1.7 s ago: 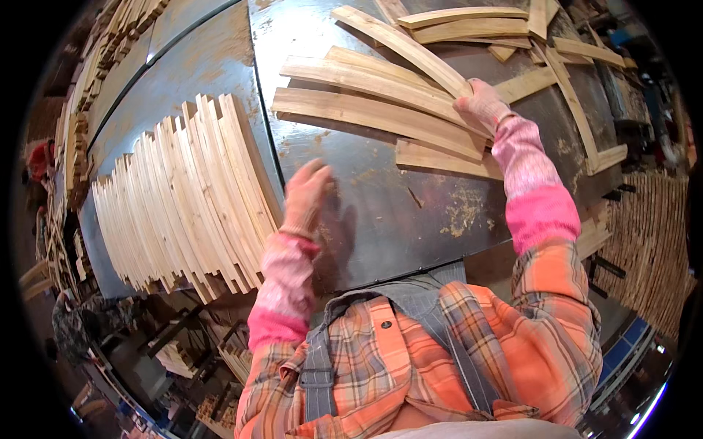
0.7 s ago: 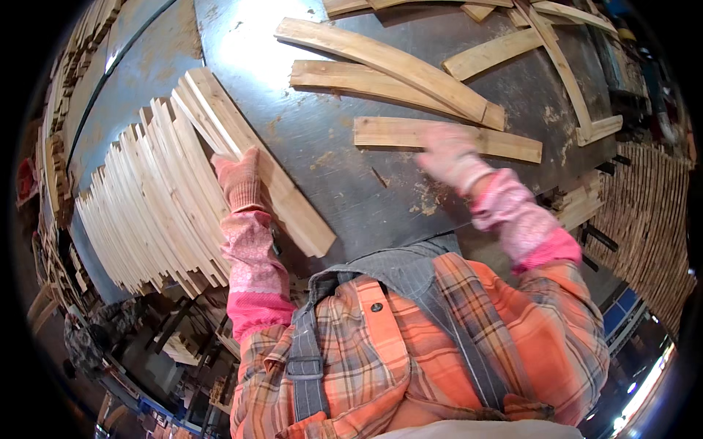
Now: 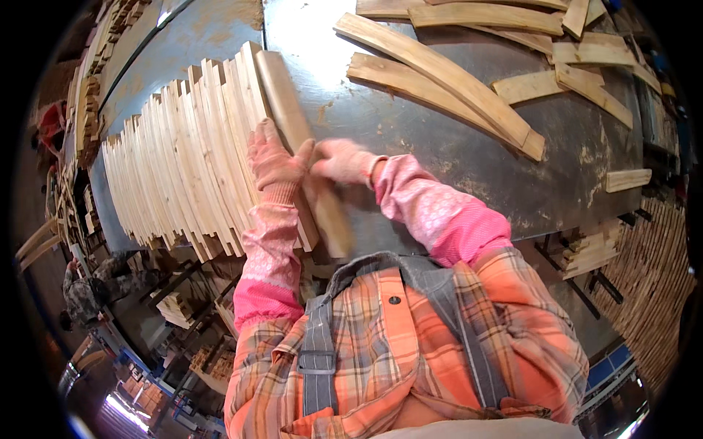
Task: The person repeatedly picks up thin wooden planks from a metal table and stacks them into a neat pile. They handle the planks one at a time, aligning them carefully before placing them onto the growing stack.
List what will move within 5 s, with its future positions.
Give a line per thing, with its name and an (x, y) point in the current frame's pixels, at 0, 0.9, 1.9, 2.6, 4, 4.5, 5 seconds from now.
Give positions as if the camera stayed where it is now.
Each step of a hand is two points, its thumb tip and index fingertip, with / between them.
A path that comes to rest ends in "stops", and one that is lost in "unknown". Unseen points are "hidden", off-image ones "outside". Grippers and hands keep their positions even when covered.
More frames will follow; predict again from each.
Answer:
curved pale plank: (445, 75) (445, 75) (325, 106) (295, 153) hidden hidden hidden
curved tan plank: (428, 92) (288, 147) (305, 123) hidden hidden hidden hidden
flat tan plank: (302, 148) (269, 146) hidden hidden hidden hidden hidden
plank with dark streaks: (485, 16) (485, 16) outside (353, 69) (151, 367) (167, 372) (178, 336)
left hand: (297, 147)/(262, 125) (292, 146)/(259, 127) (351, 155)/(322, 143) (327, 160)/(311, 153) (244, 266)/(208, 249) (206, 286)/(205, 275) (215, 224)/(211, 205)
right hand: (321, 174)/(327, 163) (390, 149)/(398, 128) (480, 11)/outside (385, 39)/(391, 49) (226, 242)/(231, 241) (221, 283)/(224, 275) (289, 253)/(288, 241)

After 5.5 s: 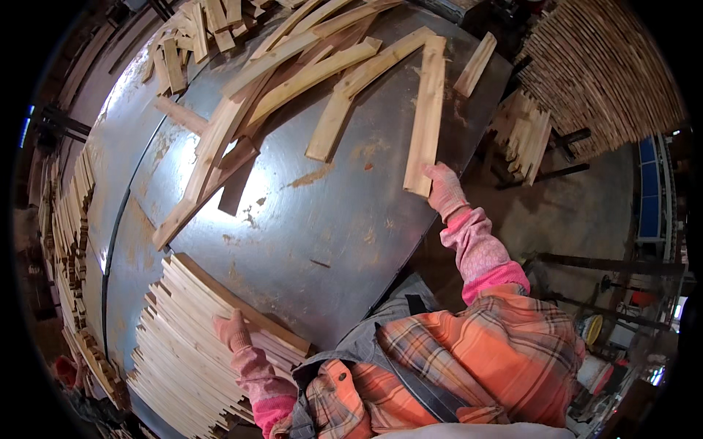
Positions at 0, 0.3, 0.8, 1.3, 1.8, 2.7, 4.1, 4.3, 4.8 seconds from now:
row of stacked curved planks: (198, 357) (198, 357) (198, 357) (198, 357) (198, 357) (198, 355) (172, 407) (164, 395) (175, 402)
plank with dark streaks: (426, 115) (474, 70) (473, 62) stops
long knotted plank: (218, 137) (218, 137) (215, 139) (199, 230) (256, 211) (256, 211) (256, 211) (253, 188) (226, 274)
left hand: (239, 308)/(223, 315) (238, 296)/(217, 312) (238, 306)/(218, 316) (237, 307)/(214, 312) (238, 311)/(216, 315) (248, 304)/(220, 312) (192, 386)/(182, 390) (183, 363)/(171, 364) (236, 282)/(237, 275)
right hand: (422, 169)/(422, 169) (453, 98)/(459, 100) (217, 146)/(217, 141) (210, 217)/(207, 205) (426, 84)/(452, 78) (208, 116)/(211, 123) (196, 312)/(187, 294) (273, 219)/(269, 176) (244, 255)/(240, 232)

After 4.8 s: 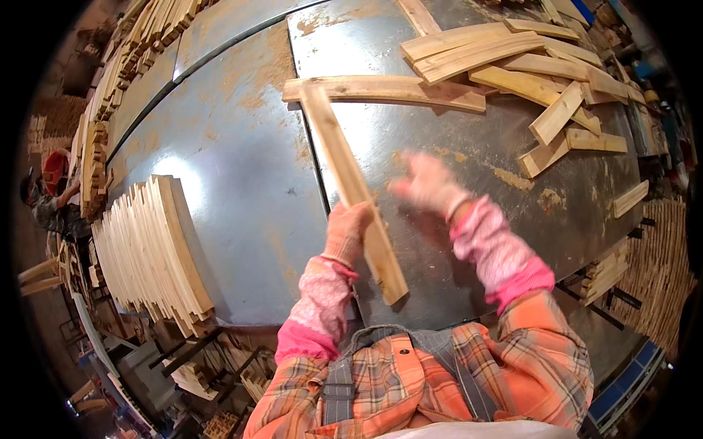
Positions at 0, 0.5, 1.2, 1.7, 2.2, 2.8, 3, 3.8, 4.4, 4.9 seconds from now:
long knotted plank: (351, 187) (341, 204) (265, 308) (230, 349) (214, 372) (276, 404) hidden hidden hidden hidden
long curved plank: (384, 90) (367, 135) (267, 244) (181, 275) (175, 351) hidden hidden hidden hidden hidden
bunch of loose planks: (527, 77) (527, 77) (527, 77) (527, 77) (527, 77) (527, 77) (527, 77) (527, 77) (503, 114) (510, 125)
reddish brown plank: (418, 16) (418, 16) (418, 16) (418, 16) (418, 16) (418, 16) (418, 16) (418, 16) (402, 2) (433, 40)
yellowish plank: (533, 90) (533, 90) (533, 90) (533, 90) (533, 90) (533, 90) (533, 90) (533, 90) (533, 90) (466, 183)
left hand: (368, 208)/(369, 200) (354, 212)/(358, 207) (282, 315)/(278, 308) (236, 357)/(234, 351) (213, 388)/(215, 382) (269, 406)/(270, 404) (274, 400)/(275, 400) (284, 157)/(280, 135) (417, 34)/(387, 26) (460, 111)/(432, 87)
right hand: (398, 189)/(405, 161) (415, 175)/(411, 149) (302, 261)/(303, 263) (207, 267)/(217, 260) (253, 376)/(249, 368) (288, 352)/(290, 339) (282, 350)/(282, 337) (533, 191)/(538, 181) (588, 142)/(587, 156) (571, 155)/(571, 153)

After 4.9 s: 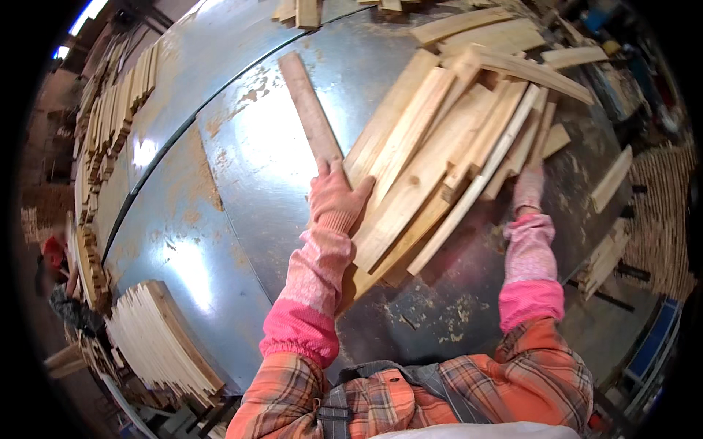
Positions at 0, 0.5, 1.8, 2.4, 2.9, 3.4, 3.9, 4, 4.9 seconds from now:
bunch of loose planks: (439, 159) (369, 249) (321, 271) stops
reddish brown plank: (312, 112) (244, 235) (230, 346) (235, 277) (215, 324) (208, 327) (208, 327) (208, 327) (206, 314)
pale narrow plank: (390, 115) (301, 219) (217, 342) (188, 326) (191, 349) (186, 365) hidden hidden hidden
pale curved plank: (412, 126) (326, 223) (232, 350) (191, 323) (195, 347) (189, 365) hidden hidden hidden
light wooden plank: hidden hidden (268, 291) (268, 291) (268, 291) (268, 291) (275, 304) (273, 311) (229, 330)
pale plank with round knot: (415, 181) (338, 287) (286, 326) (286, 326) (286, 326) (286, 326) (298, 325) (297, 328) (226, 341)
yellowish plank: (401, 244) (336, 350) (309, 394) stops
left hand: (364, 181)/(331, 162) (304, 296)/(274, 277) (235, 361)/(233, 359) (214, 356)/(197, 348) (236, 384)/(215, 378) (244, 378)/(236, 367) (289, 354)/(291, 340) (292, 360)/(290, 346) (224, 349)/(213, 337)
right hand: (525, 160)/(525, 155) (451, 231)/(475, 213) (255, 384)/(262, 372) (257, 321)/(255, 295) (229, 357)/(225, 334) (249, 354)/(242, 332) (316, 365)/(342, 335) (312, 361)/(335, 334) (229, 350)/(240, 340)

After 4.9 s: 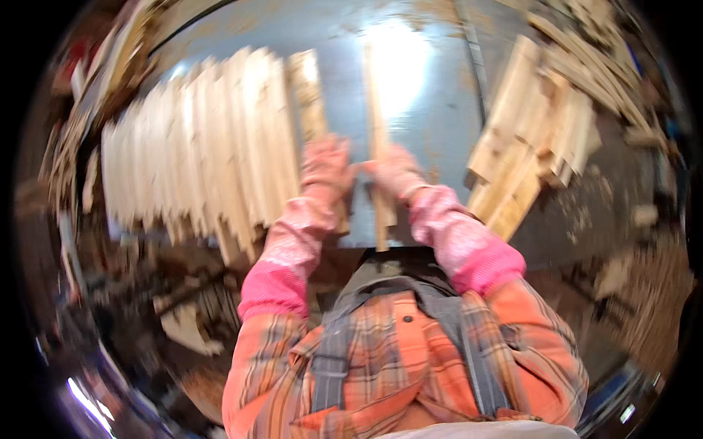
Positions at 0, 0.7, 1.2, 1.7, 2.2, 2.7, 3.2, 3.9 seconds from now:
pale plank with round knot: (384, 148) (321, 118) (321, 118) (321, 118) hidden hidden hidden hidden
small bundle of planks: (568, 125) (568, 125) (563, 143) (447, 140) (331, 134) (326, 136) hidden hidden
pair of pale planks: hidden (584, 132) (584, 132) (584, 132) (571, 128) (456, 139) (340, 140) (353, 130)
arched wooden plank: (587, 84) (587, 84) (587, 84) (587, 84) (587, 84) (587, 84) (587, 84) (515, 84)
left hand: (352, 164)/(344, 143) (423, 139)/(420, 117) (488, 157)/(481, 141) (440, 132)/(431, 121) (337, 150)/(330, 122) (343, 148)/(334, 121) (382, 186)/(372, 157) (371, 238)/(373, 221)
right hand: (364, 166)/(378, 164) (512, 134)/(543, 131) (557, 158)/(563, 153) (462, 200)/(465, 163) (563, 160)/(567, 161) (458, 213)/(457, 193) (438, 145)/(441, 143) (474, 80)/(468, 84)

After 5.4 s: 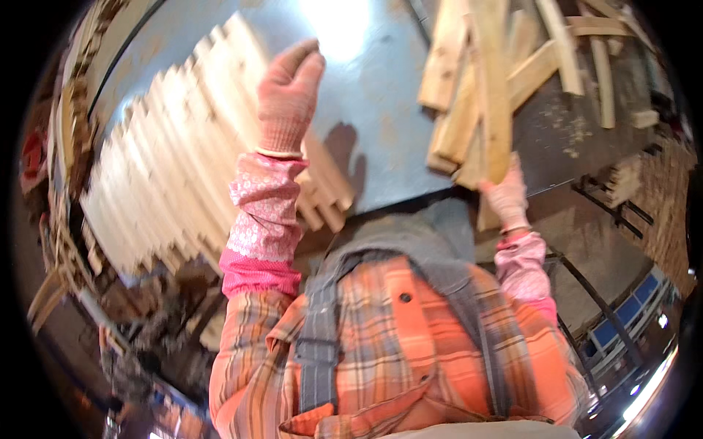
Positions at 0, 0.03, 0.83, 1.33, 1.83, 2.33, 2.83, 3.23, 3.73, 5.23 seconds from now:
yellowish plank: (494, 88) (497, 89) (496, 86) (444, 90) (351, 68) (351, 68) hidden hidden hidden hidden
pinkish knotted plank: (445, 55) (445, 55) (456, 49) (373, 61) (314, 89) hidden hidden hidden hidden hidden
broad tan plank: hidden hidden (491, 14) (491, 14) (491, 14) outside (491, 10) (376, 36) (364, 45) hidden
thin pale curved plank: (605, 82) (605, 82) (605, 82) (605, 82) (605, 82) (616, 110) (624, 104) (445, 58) (388, 46) hidden
golden wooden plank: hidden hidden (537, 84) (537, 84) (537, 84) (537, 84) (537, 84) (537, 84) (537, 84) (425, 65)
long light plank: hidden hidden (521, 90) (521, 90) (521, 90) (521, 90) (521, 90) (521, 90) (521, 90) (379, 76)
left hand: (322, 56)/(317, 43) (345, 47)/(340, 35) (442, 111)/(445, 104) (384, 132)/(379, 115) (342, 123)/(334, 106) (478, 66)/(458, 35) (447, 60)/(455, 56) (352, 147)/(391, 107) (394, 165)/(398, 136) (392, 120)/(365, 119)
right hand: (484, 181)/(514, 153) (486, 177)/(514, 151) (463, 126)/(461, 112) (413, 131)/(412, 115) (359, 127)/(363, 105) (598, 153)/(614, 155) (605, 162)/(597, 148) (472, 137)/(454, 126) (413, 168)/(402, 168) (454, 81)/(431, 72)

